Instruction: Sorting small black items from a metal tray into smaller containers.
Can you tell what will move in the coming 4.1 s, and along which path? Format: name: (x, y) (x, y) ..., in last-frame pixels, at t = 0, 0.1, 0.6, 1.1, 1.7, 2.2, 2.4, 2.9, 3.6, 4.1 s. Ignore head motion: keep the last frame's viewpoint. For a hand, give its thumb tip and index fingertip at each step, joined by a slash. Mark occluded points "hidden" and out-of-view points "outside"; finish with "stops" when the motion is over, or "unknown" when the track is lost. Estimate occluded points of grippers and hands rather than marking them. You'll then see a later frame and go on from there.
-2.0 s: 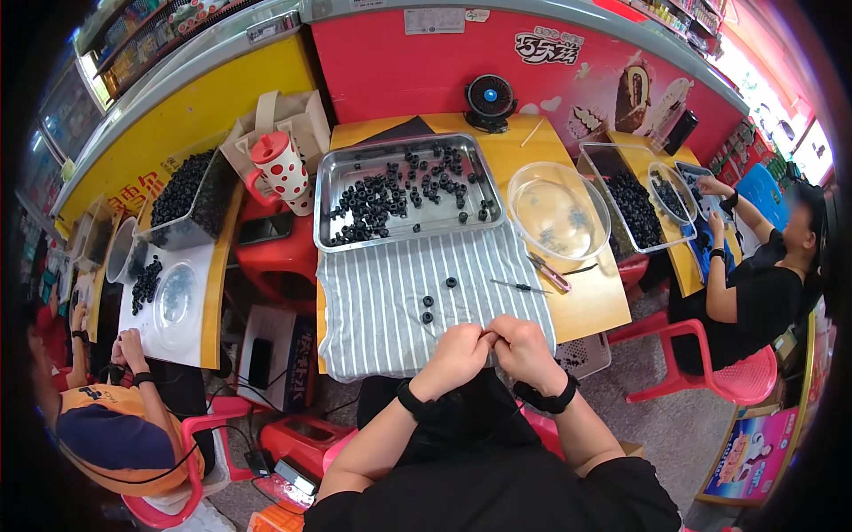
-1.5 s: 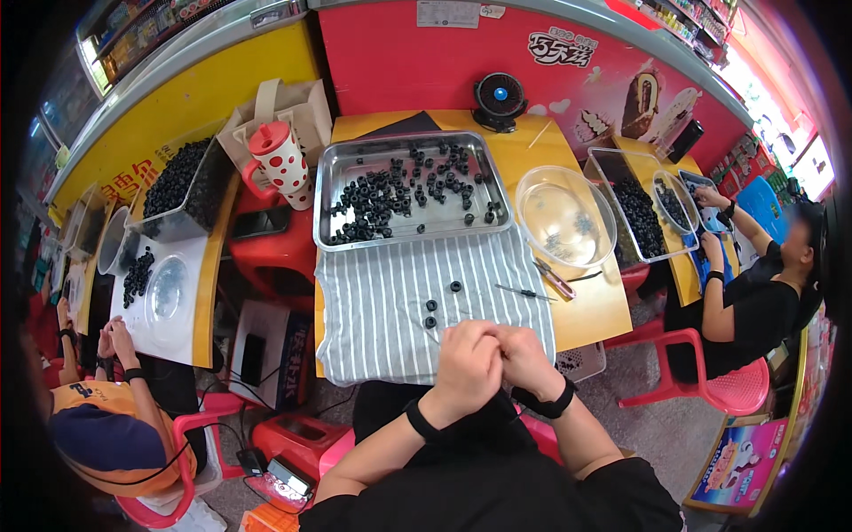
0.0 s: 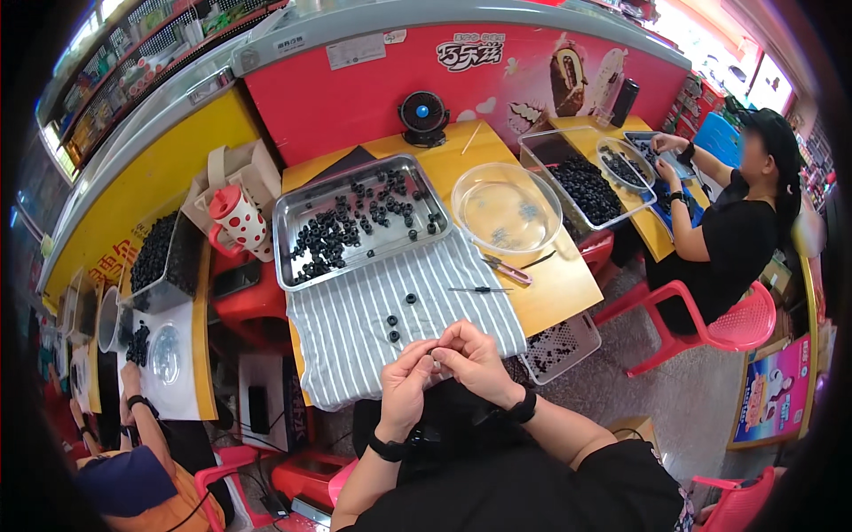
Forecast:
small black plastic ring: hidden hidden (390, 362) (395, 380) (401, 392) (407, 386) (409, 382) (416, 389) (408, 384) (413, 391)
thin metal pick with black grip: (481, 290) (481, 290) (490, 293) (442, 380) (437, 388) (435, 382) (434, 380) (438, 385) stops
left hand: (430, 357)/(440, 342) (425, 356)/(433, 343) (374, 357)/(393, 352) (378, 368)/(405, 353) (387, 380)/(418, 376) (394, 376)/(421, 371) (397, 374)/(421, 371) (412, 391)/(415, 373) (418, 388)/(416, 373) (420, 397)/(422, 380)
right hand: (438, 350)/(441, 343) (438, 346)/(442, 340) (488, 301)/(491, 294) (445, 382)/(437, 376) (451, 396)/(435, 389) (450, 394)/(437, 384) (450, 394)/(441, 386) (449, 390)/(443, 385) (448, 389)/(442, 387) (445, 393)/(437, 389)

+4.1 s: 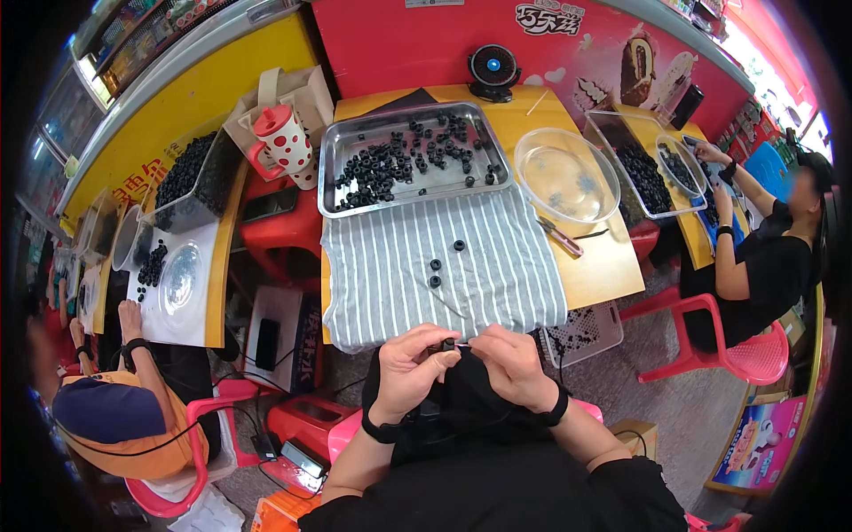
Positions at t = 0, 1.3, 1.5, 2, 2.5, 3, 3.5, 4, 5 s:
small black plastic ring: (447, 344) (442, 346) (440, 342) (434, 331) (426, 328) (429, 333) (430, 330) hidden hidden
thin metal pick with black grip: (470, 346) (460, 348) (460, 346) (464, 339) (461, 337) (462, 334) (501, 287) (508, 258) (508, 258)
left hand: (454, 352)/(459, 333) (450, 358)/(455, 339) (450, 346)/(451, 327) (440, 338)/(444, 320) (413, 327)/(435, 312) (414, 331)/(434, 314) (417, 321)/(437, 320) (439, 331)/(441, 300) unknown
right hand: (479, 352)/(473, 347) (479, 359)/(467, 350) (478, 355)/(468, 348) (481, 349)/(473, 344) (476, 348)/(470, 342) (475, 341)/(471, 335) (507, 294)/(505, 291) (452, 351)/(443, 332) unknown

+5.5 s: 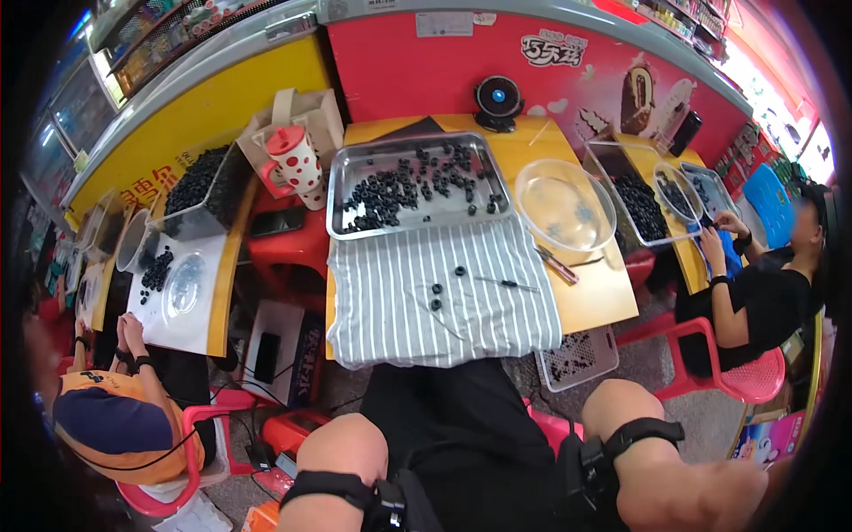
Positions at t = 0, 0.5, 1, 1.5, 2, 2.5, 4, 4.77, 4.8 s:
rectangular metal tray: (418, 184) (418, 184) (418, 184) (418, 184) (418, 184) (418, 184) (399, 183) (405, 176) (406, 176)

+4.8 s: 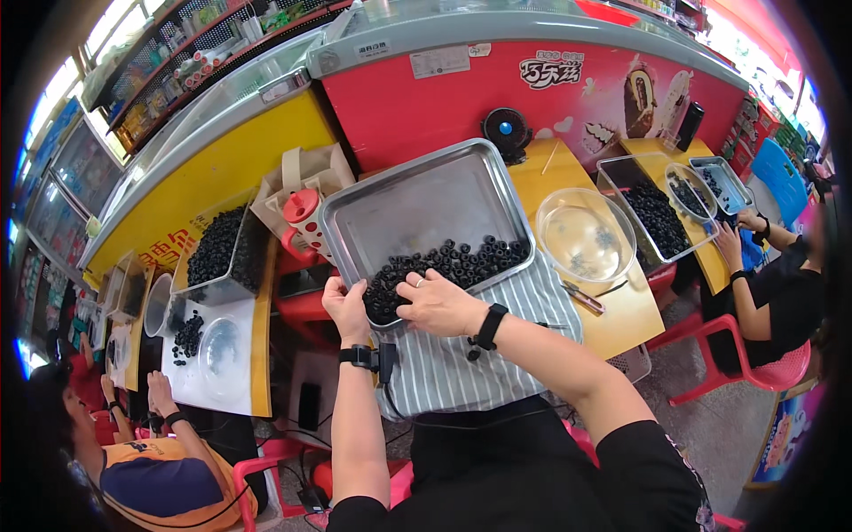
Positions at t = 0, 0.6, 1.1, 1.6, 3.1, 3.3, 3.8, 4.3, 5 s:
handful of black plastic rings: hidden (459, 265) (458, 295) (472, 309) stops
small black plastic ring: (473, 355) (473, 355) (473, 355) (473, 355) hidden (476, 354) (487, 360) (480, 359) (490, 370)
left hand: (361, 280)/(353, 286) (365, 277)/(355, 282) (368, 276)/(359, 279) (367, 275)/(359, 278) (465, 352)/(460, 342) (481, 359)/(473, 348) (488, 367)/(489, 349) (469, 358)/(483, 348) (484, 374)/(496, 365)
right hand: (417, 323)/(413, 311) (447, 301)/(451, 285) (460, 310)/(454, 297) (473, 275)/(475, 263) (532, 331)/(532, 325) (539, 330)/(538, 325) (515, 324)/(519, 318) (499, 355)/(503, 352) (497, 375)/(498, 373)

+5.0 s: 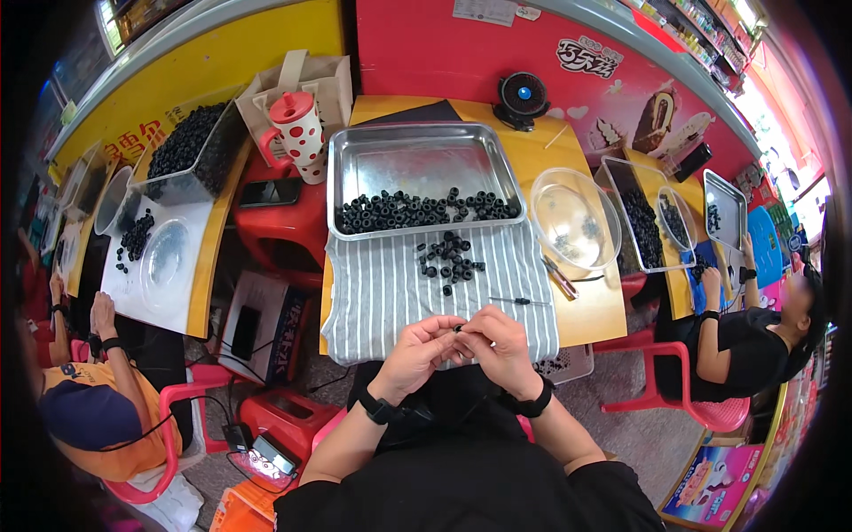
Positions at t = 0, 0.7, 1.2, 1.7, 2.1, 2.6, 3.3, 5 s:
small black plastic ring: (458, 329) (455, 326) (441, 323) (429, 320) (433, 317) (438, 321) (438, 322) (430, 326)
left hand: (450, 331)/(464, 325) (446, 321)/(460, 320) (441, 321)/(451, 315) (422, 319)/(431, 312) (424, 320)/(433, 312) (432, 322)/(441, 315) (432, 324)/(440, 317) (426, 327)/(433, 319)
right hand: (464, 335)/(467, 333) (456, 331)/(462, 324) (446, 336)/(451, 319) (488, 324)/(494, 306) (542, 292)/(539, 278) (511, 296)/(516, 277) (530, 297)/(532, 287) (574, 242)/(578, 236)

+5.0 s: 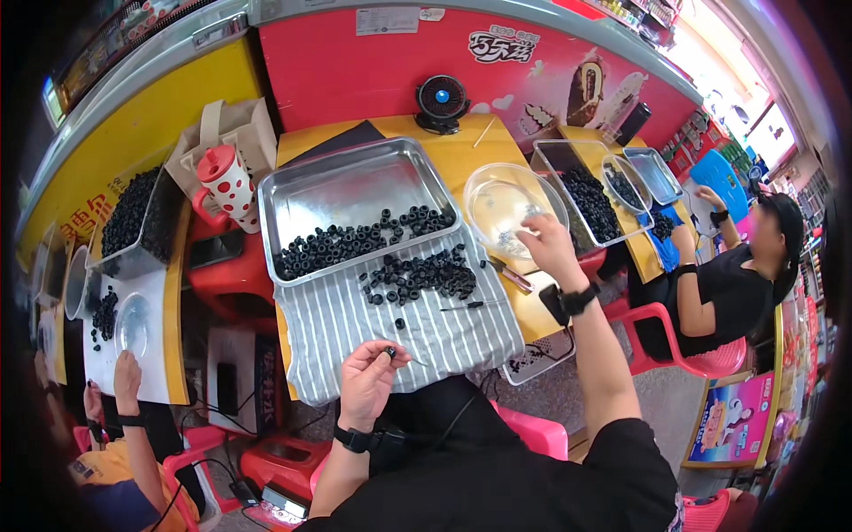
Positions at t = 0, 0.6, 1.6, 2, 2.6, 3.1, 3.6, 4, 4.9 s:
small black plastic ring: (390, 352) (389, 350) (390, 352) (390, 351) (393, 354) (403, 355) (403, 355) (403, 354) (417, 344)
left hand: (386, 355)/(391, 345) (384, 354)/(388, 345) (385, 353)/(391, 345) (385, 354)/(391, 345) (387, 356)/(394, 348) (395, 358)/(403, 350) (395, 357)/(401, 349) (394, 358)/(401, 349) (407, 347)/(416, 337)
right hand: (519, 236)/(523, 229) (479, 262)/(496, 259) (490, 246)/(509, 255) (427, 312)/(445, 311) (464, 325)/(463, 321) (436, 335)/(431, 317) (433, 322)/(435, 318) (433, 329)/(432, 322) (432, 341)/(425, 336)

